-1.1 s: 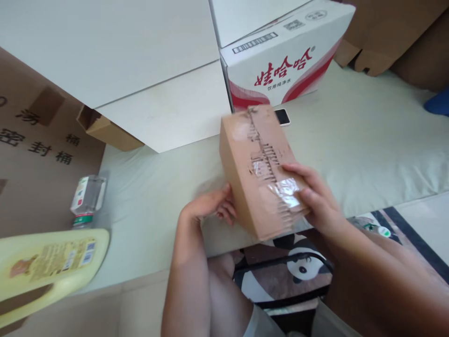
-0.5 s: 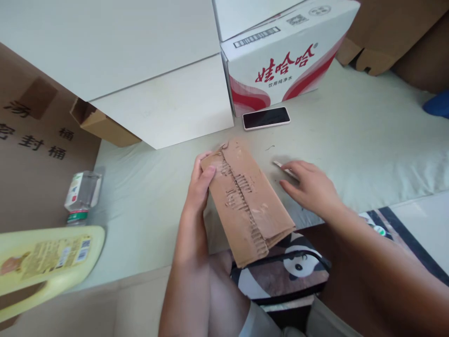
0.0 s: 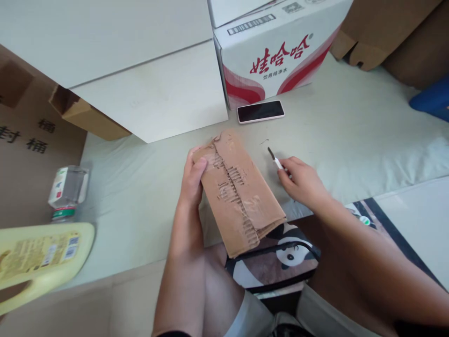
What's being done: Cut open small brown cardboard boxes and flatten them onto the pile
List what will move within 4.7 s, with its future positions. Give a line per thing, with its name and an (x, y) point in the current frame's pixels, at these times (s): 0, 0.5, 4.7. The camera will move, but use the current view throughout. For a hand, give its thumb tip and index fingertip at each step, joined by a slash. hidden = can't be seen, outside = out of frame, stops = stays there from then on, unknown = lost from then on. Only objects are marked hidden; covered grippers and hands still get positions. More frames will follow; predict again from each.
small brown cardboard box with torn tape seam: (239, 192) (239, 191) (229, 171)
white utility knife: (279, 165) (276, 169) (259, 151)
left hand: (205, 157)/(204, 151) (204, 156)/(206, 151) (195, 154)/(199, 152)
right hand: (279, 171)/(274, 171) (276, 164)/(270, 155) (265, 178)/(256, 166)

